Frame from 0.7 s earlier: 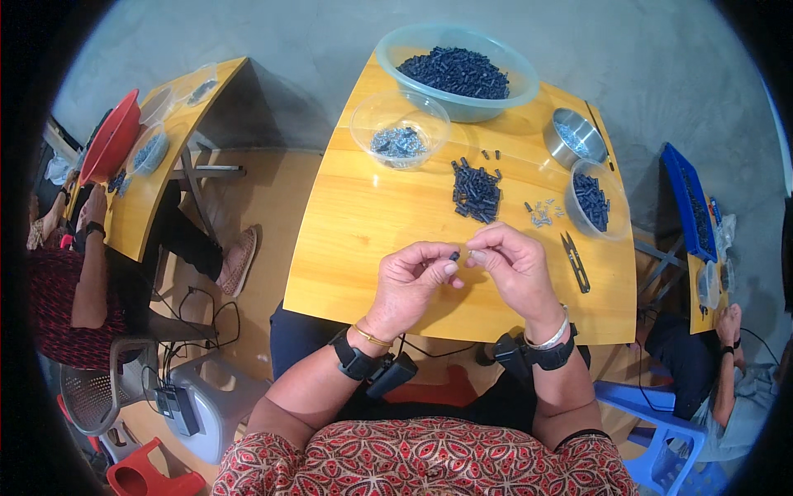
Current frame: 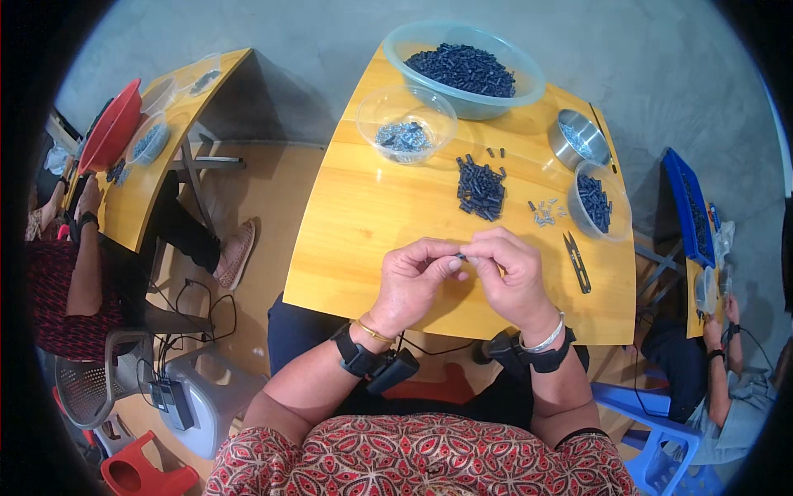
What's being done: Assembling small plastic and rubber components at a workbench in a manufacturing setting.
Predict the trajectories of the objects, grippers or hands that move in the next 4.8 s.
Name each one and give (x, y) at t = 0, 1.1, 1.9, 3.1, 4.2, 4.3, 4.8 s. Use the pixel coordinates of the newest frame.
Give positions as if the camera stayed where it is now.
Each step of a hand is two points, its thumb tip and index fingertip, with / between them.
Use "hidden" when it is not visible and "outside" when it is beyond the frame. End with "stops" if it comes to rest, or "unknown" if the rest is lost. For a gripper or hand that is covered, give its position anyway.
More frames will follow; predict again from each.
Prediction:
small black plastic sleeve: (460, 257) (460, 256) (455, 249) (444, 237) (460, 258) stops
tiny translucent insert: (465, 258) (465, 255) (459, 250) (448, 237) hidden hidden hidden
left hand: (454, 264)/(460, 252) (451, 262)/(461, 254) (449, 256)/(457, 250) (438, 244)/(447, 238) (449, 260)/(459, 251) stops
right hand: (477, 255)/(470, 251) (483, 261)/(477, 253) (503, 243)/(498, 236) (491, 226)/(493, 220) (471, 261)/(473, 259) stops

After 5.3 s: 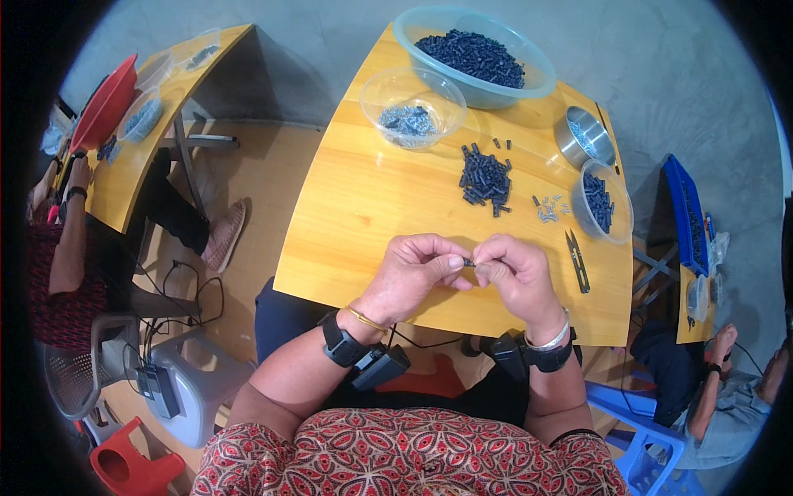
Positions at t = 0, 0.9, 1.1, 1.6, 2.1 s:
left hand: (456, 259)/(466, 258) (458, 260)/(467, 257) (453, 251)/(462, 248) (461, 261)/(468, 255) (461, 274)/(460, 274)
right hand: (478, 268)/(478, 270) (469, 262)/(469, 264) (478, 259)/(479, 254) (470, 271)/(471, 268) (490, 254)/(488, 252)

